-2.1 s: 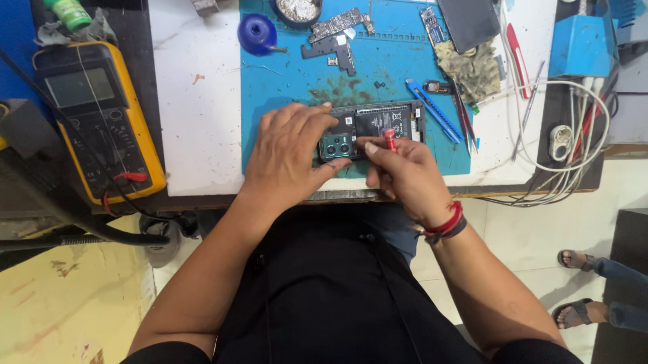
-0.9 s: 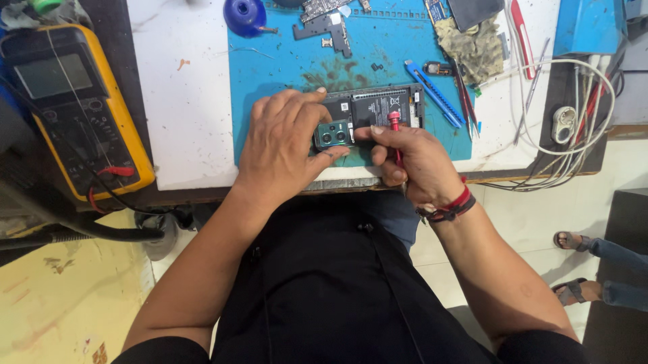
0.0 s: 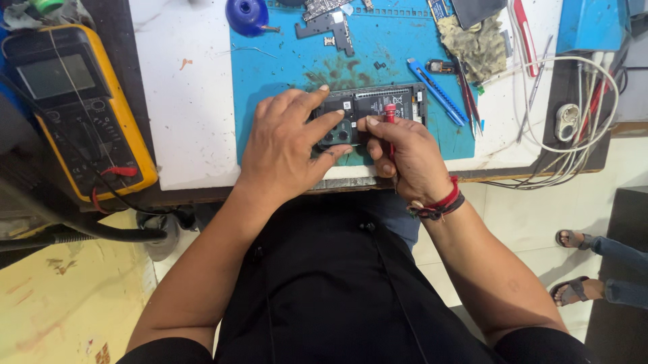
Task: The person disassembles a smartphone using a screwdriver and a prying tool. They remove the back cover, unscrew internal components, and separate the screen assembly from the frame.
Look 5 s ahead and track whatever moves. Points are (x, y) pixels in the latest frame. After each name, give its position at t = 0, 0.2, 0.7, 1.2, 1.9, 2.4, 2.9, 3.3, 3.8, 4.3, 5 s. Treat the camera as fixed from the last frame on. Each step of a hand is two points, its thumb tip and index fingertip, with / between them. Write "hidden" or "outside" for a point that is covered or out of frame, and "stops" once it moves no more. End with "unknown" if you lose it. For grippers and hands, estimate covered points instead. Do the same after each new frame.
opened smartphone with exposed battery: (371, 113) (373, 118) (369, 118) (371, 113) (370, 117) (363, 116) (371, 118) (369, 101) (376, 97) (376, 104) (380, 102)
red precision screwdriver: (391, 125) (394, 121) (389, 121) (388, 117) (389, 118) (390, 120) (402, 78) (396, 31) stops
dark green camera lens cover: (337, 133) (337, 133) (332, 138) (329, 150) (343, 135) (340, 133) (340, 133) (340, 133) (340, 127) (344, 128) (349, 125)
left hand: (347, 153)/(337, 114) (346, 152)/(335, 115) (340, 155)/(330, 121) (336, 158)/(335, 124) (350, 168)/(341, 105) (316, 152)/(311, 143) (330, 147)/(322, 98) (342, 152)/(318, 79) (327, 148)/(324, 91) (319, 138)/(323, 102) (322, 134)/(324, 99)
right hand: (376, 121)/(362, 128) (376, 121)/(364, 124) (363, 121)/(378, 116) (363, 116)/(382, 112) (364, 120)/(379, 118) (367, 122)/(374, 122) (391, 82)/(396, 54) (368, 119)/(380, 91) (352, 126)/(359, 111) (340, 156)/(334, 145) (356, 159)/(337, 144)

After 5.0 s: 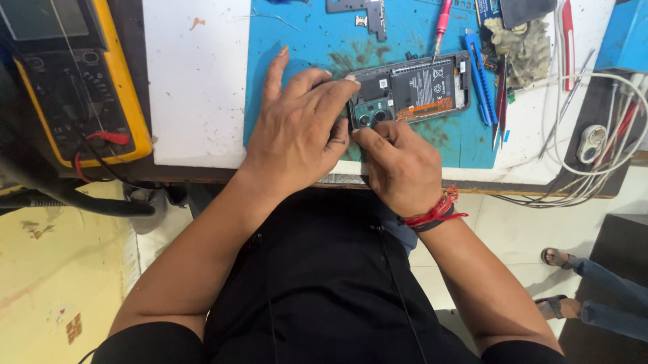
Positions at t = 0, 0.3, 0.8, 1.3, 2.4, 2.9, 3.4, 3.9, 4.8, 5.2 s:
red precision screwdriver: (442, 22) (442, 22) (444, 17) (413, 119) (366, 121) (368, 125) (370, 119) (382, 118) (356, 135) (368, 118)
left hand: (342, 120)/(352, 82) (341, 119)/(353, 83) (338, 133)/(353, 89) (351, 137)/(351, 87) (360, 143)/(350, 78) (356, 141)/(351, 78) (357, 142)/(352, 77) (359, 140)/(354, 77) (348, 144)/(353, 75) (359, 140)/(353, 63)
right hand: (373, 150)/(357, 133) (376, 142)/(375, 138) outside (415, 125)/(480, 96) (377, 116)/(384, 95) (378, 130)/(400, 109) (385, 126)/(403, 101) (402, 125)/(430, 100) (350, 138)/(351, 146) (375, 119)/(380, 113)

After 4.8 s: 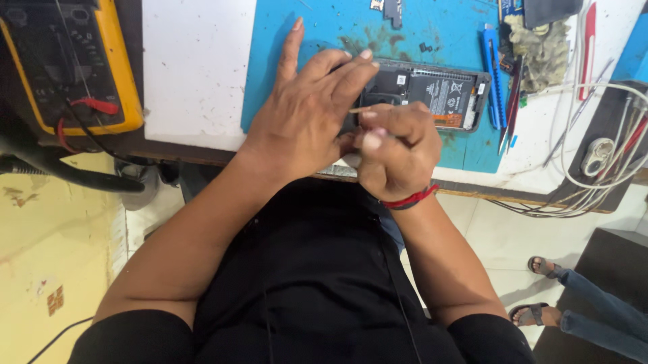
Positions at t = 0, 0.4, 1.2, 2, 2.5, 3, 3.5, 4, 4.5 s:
opened smartphone with exposed battery: (425, 95) (424, 87) (422, 83) (420, 91) (421, 94) (426, 92) stops
red precision screwdriver: (373, 131) (388, 115) (402, 107) (392, 121) (373, 133) (386, 123) (379, 125) (382, 118) (402, 113)
left hand: (356, 137)/(370, 66) (367, 135)/(372, 52) (367, 135)/(368, 58) (372, 132)/(367, 61) (365, 141)/(368, 58) (368, 135)/(371, 56) (367, 136)/(368, 55) (366, 136)/(369, 60) (370, 135)/(370, 60)
right hand: (361, 133)/(364, 142) (391, 116)/(398, 109) (432, 109)/(447, 86) (411, 128)/(426, 116) (350, 139)/(370, 142) (387, 118)/(386, 117) (382, 127)/(388, 120) (390, 123)/(403, 107) (423, 115)/(455, 89)

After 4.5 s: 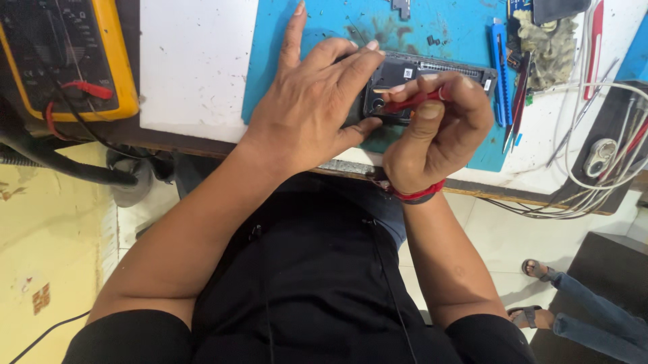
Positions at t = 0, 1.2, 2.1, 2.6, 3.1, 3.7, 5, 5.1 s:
opened smartphone with exposed battery: (429, 79) (429, 79) (432, 83) (434, 87) (426, 83) (438, 92) stops
red precision screwdriver: (409, 102) (388, 115) (392, 111) (398, 107) (434, 97) (507, 93) (438, 116) (433, 120)
left hand: (374, 126)/(377, 48) (374, 125)/(377, 47) (375, 125)/(377, 46) (371, 125)/(373, 47) (367, 127)/(372, 52) (372, 114)/(372, 89) (377, 133)/(392, 73) (381, 128)/(396, 78)
right hand: (430, 105)/(464, 78) (390, 122)/(403, 115) (401, 115)/(412, 105) (408, 107)/(418, 87) (445, 100)/(489, 74) (537, 97)/(585, 74) (417, 122)/(431, 85) (416, 129)/(425, 92)

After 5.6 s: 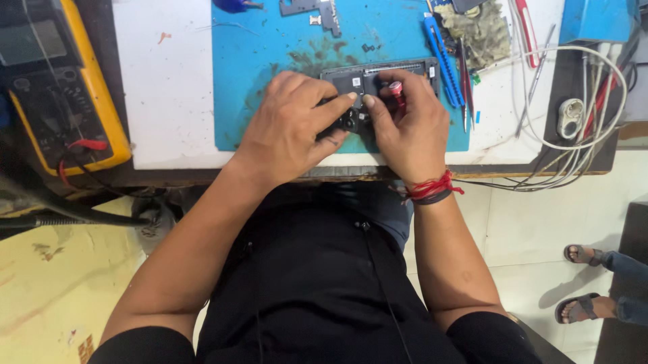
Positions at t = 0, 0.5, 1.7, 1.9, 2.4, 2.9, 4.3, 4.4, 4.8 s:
opened smartphone with exposed battery: (377, 89) (378, 85) (377, 97) (376, 95) (375, 90) (371, 89) (369, 100) (369, 104) (372, 94)
red precision screwdriver: (398, 97) (394, 91) (403, 136) (383, 125) (376, 117) (390, 102) (420, 89) (434, 90) (421, 132)
dark green camera lens cover: (349, 119) (390, 127) (231, 72) stops
left hand: (342, 137)/(351, 99) (372, 143)/(390, 102) (332, 138)/(304, 70) (350, 137)/(333, 61) (347, 136)/(326, 59) (345, 135)/(321, 57) (334, 141)/(320, 72) (335, 142)/(320, 67) (342, 132)/(317, 62)
right hand: (370, 98)/(384, 78) (376, 98)/(382, 78) (378, 133)/(383, 120) (364, 127)/(369, 115) (365, 129)/(372, 117) (370, 120)/(377, 108) (389, 103)/(400, 97) (408, 98)/(417, 92) (398, 132)/(410, 111)

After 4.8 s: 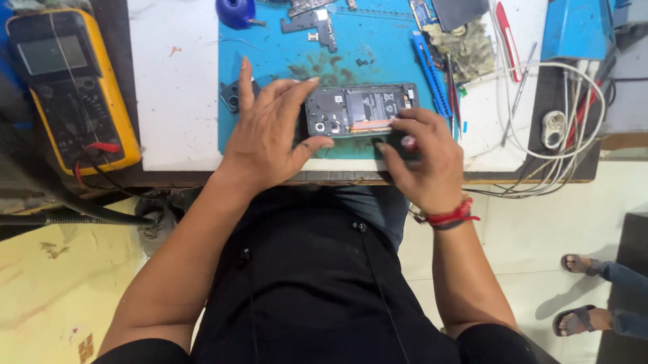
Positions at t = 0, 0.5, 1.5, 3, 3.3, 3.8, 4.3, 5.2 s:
opened smartphone with exposed battery: (361, 109) (362, 118) (302, 92) (324, 103) (326, 109) (309, 71) (365, 133) (363, 154)
red precision screwdriver: (409, 145) (407, 140) (375, 112) (388, 84) (387, 88) (376, 110) (431, 47) (415, 76)
left hand: (334, 145)/(309, 79) (322, 158)/(316, 151) (326, 101)/(326, 76) (340, 117)/(337, 88) (341, 123)/(340, 90) (313, 52)/(321, 48) (287, 49)/(406, 107) (330, 91)/(392, 125)
right hand: (388, 144)/(398, 124) (395, 126)/(396, 110) (343, 120)/(357, 121) (348, 93)/(357, 93) (346, 97)/(355, 100) (341, 117)/(342, 105) (396, 73)/(388, 44) (379, 115)/(401, 91)

